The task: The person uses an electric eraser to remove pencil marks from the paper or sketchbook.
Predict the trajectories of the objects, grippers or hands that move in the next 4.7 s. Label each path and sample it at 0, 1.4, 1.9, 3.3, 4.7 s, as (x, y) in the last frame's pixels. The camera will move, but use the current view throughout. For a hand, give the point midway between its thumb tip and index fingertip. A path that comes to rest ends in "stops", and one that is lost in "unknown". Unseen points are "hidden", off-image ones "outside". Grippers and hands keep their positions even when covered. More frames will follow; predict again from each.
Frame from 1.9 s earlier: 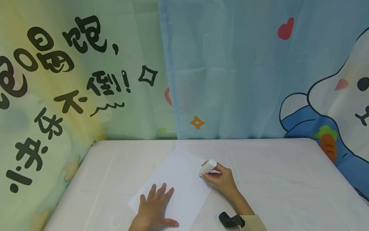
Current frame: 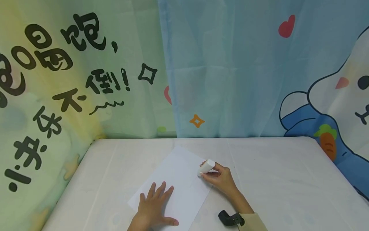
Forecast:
white electric eraser: (207, 167) (207, 167) (207, 166) (213, 161) (209, 164)

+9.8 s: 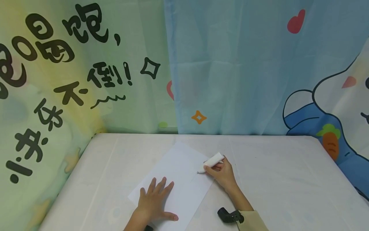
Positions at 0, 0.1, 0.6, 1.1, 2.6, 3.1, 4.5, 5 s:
white electric eraser: (212, 161) (212, 162) (211, 161) (210, 162) (210, 162) (208, 163) stops
right hand: (219, 159) (219, 159) (219, 160) (217, 160) (216, 161) (215, 162) stops

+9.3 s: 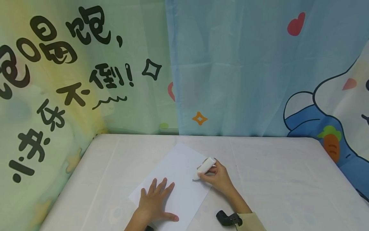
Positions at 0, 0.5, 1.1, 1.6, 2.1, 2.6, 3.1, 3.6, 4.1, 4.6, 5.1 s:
white electric eraser: (205, 167) (204, 168) (205, 167) (203, 169) (203, 169) (204, 168) (203, 169) (203, 169) (203, 169) (209, 165) (215, 160)
right hand: (212, 166) (211, 166) (212, 167) (211, 168) (210, 168) (211, 167) (210, 168) (209, 168) (211, 168) (216, 164) (221, 160)

